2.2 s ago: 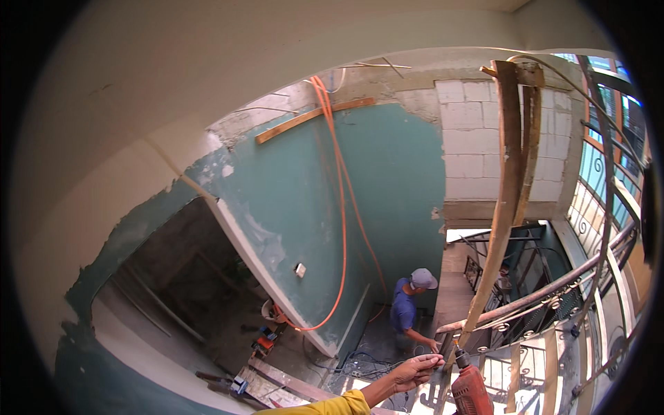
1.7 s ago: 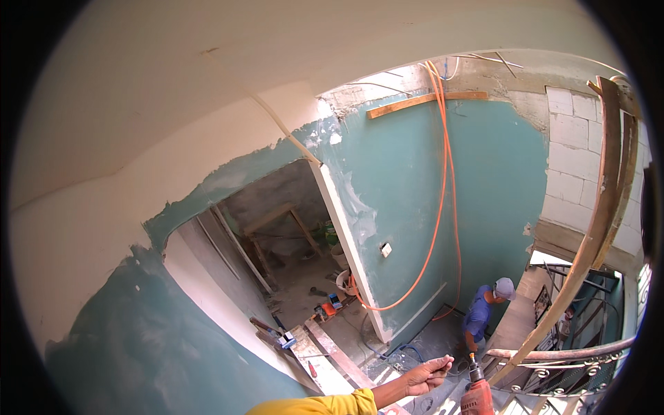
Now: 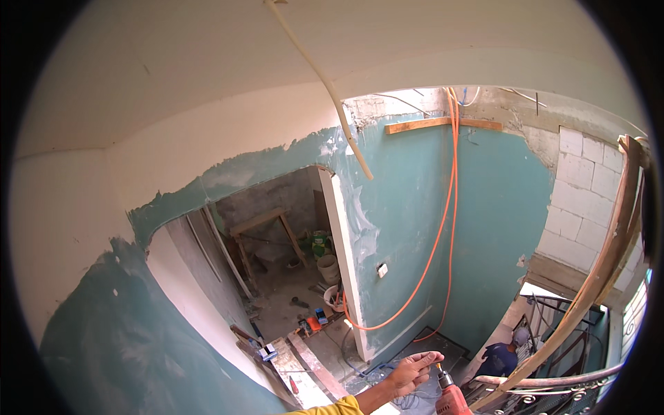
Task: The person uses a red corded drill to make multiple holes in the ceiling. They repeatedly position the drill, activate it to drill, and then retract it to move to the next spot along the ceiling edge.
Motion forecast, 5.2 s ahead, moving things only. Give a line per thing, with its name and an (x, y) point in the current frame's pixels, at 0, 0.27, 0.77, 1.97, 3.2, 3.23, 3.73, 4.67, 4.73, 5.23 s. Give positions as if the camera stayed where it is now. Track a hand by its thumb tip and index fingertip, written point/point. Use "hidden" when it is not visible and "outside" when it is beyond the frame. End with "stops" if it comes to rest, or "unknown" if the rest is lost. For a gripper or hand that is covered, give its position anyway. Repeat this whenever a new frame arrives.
red corded drill: (451, 402) (455, 397) outside outside outside outside (585, 402) hidden hidden hidden
left hand: (431, 356)/(441, 358) (434, 351)/(442, 353) (427, 358)/(436, 360) (470, 352)/(466, 361) (499, 359)/(500, 370) (503, 354)/(503, 364) (589, 113)/(572, 108) unknown
right hand: outside outside/(464, 414) outside outside outside outside unknown

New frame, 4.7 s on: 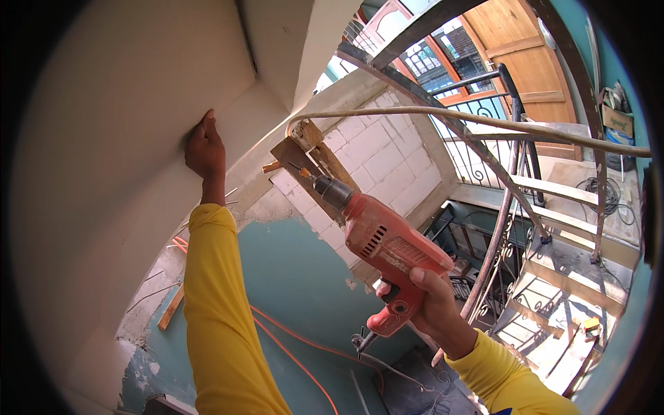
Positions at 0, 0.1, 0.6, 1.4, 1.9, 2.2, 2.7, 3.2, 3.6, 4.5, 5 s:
red corded drill: (389, 247) (381, 232) (315, 159) (295, 151) (293, 152) (294, 152) (289, 153) (286, 151) (288, 147) (300, 159) (442, 340)
black screw: (294, 166) (290, 152) (259, 91) (252, 82) (253, 84) (251, 83) stops
left hand: (210, 114)/(211, 113) (210, 114)/(210, 112) (210, 114)/(210, 111) (212, 112)/(212, 111) (211, 111)/(211, 113) (212, 111)/(211, 113) (210, 113)/(211, 111) (211, 111)/(211, 111) (212, 109)/(212, 112) (212, 111)/(211, 119) (337, 307)/(348, 300)
right hand: (414, 273)/(392, 252) (402, 256)/(383, 238) (331, 171)/(317, 165) (300, 167)/(297, 155) (296, 168)/(295, 155) (297, 168)/(296, 154) (284, 172)/(291, 156) (280, 171)/(290, 152) (280, 168)/(291, 148) (294, 188)/(305, 163) (449, 367)/(449, 337)

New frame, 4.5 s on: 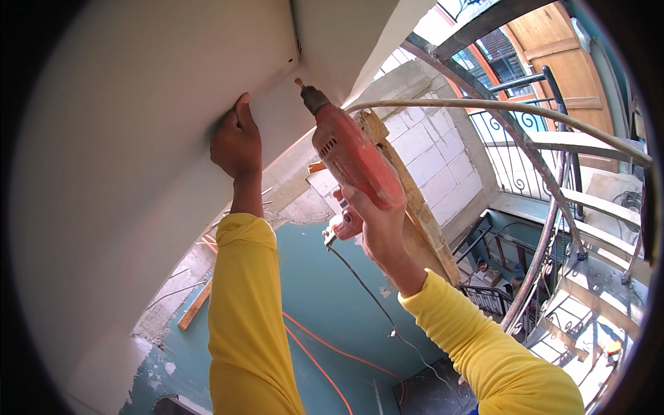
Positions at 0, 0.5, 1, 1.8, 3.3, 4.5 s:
red corded drill: (355, 161) (494, 373) outside outside outside (391, 147)
black screw: hidden hidden hidden hidden outside (281, 6)
left hand: (245, 99)/(243, 110) (380, 329)/(393, 321) outside outside outside outside
right hand: (348, 196)/(359, 165) (496, 403)/(499, 369) outside outside outside (399, 184)/(389, 153)

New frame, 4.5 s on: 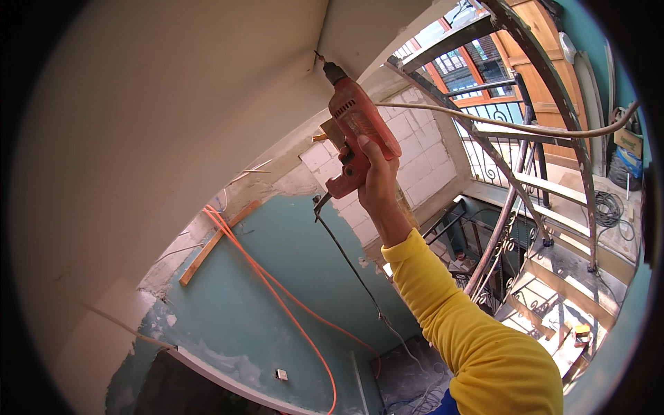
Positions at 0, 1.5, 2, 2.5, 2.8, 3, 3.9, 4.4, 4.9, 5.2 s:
red corded drill: (361, 124) (348, 121) (344, 118) (349, 114) (347, 113) (352, 110) (427, 321) (427, 336) (413, 330) (414, 286)
black screw: hidden hidden hidden hidden hidden hidden (325, 296) (327, 302) (327, 303) (324, 212)
left hand: outside outside outside outside outside outside (324, 302)/(323, 293) (325, 304)/(327, 297) (321, 302)/(327, 293) (312, 228)/(284, 189)
right hand: (363, 139)/(361, 128) (342, 139)/(349, 124) (336, 138)/(345, 124) (341, 133)/(351, 116) (340, 131)/(352, 114) (344, 129)/(356, 111) (434, 352)/(433, 311) (430, 369)/(437, 322) (436, 349)/(417, 324) (429, 316)/(414, 286)

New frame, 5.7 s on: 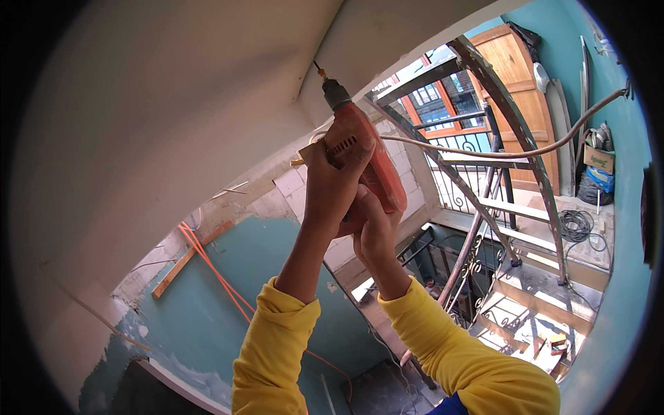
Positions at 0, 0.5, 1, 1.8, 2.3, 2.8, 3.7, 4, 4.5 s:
red corded drill: (363, 154) (360, 143) (357, 145) (355, 141) (351, 138) (352, 129) (408, 304) (401, 326) (390, 334)
black screw: (315, 64) (315, 54) (311, 57) (312, 54) (309, 55) (310, 52) hidden hidden hidden
left hand: (368, 140)/(345, 139) (362, 115)/(348, 114) (360, 116)/(344, 118) (354, 106)/(355, 112) (345, 101)/(352, 107) (347, 95)/(353, 103) outside outside outside
right hand: (358, 192)/(367, 163) (351, 170)/(359, 143) (351, 171)/(357, 145) (347, 168)/(358, 142) (341, 161)/(351, 136) (340, 152)/(354, 129) (425, 319)/(419, 303) (409, 341)/(405, 324) (405, 347)/(397, 337)

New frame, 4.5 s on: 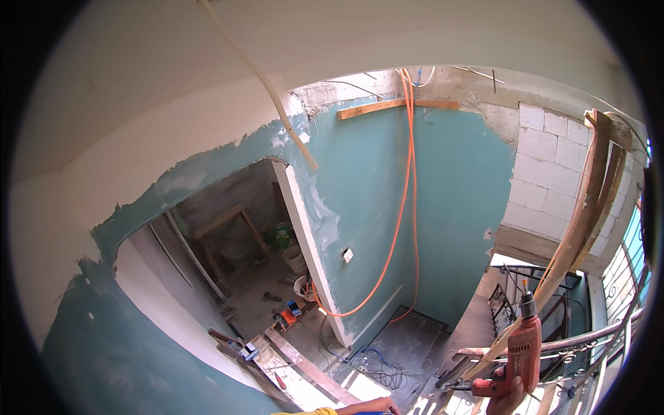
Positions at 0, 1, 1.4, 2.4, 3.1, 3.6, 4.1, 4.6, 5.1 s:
red corded drill: (523, 353) (511, 347) (510, 348) (499, 376) (499, 383) (492, 393) (476, 402) (445, 413) outside
small bunch of black screws: hidden hidden hidden (379, 414) outside outside (390, 387) (410, 364) (428, 355)
left hand: outside outside outside (382, 407)/(386, 409) outside outside (394, 380)/(397, 385) (413, 354)/(414, 359) (426, 345)/(432, 351)
right hand: (517, 378)/(520, 360) (509, 370)/(507, 352) (510, 372)/(511, 353) (498, 400)/(500, 378) (493, 409)/(501, 385) outside/(493, 395) outside/(477, 405) outside outside

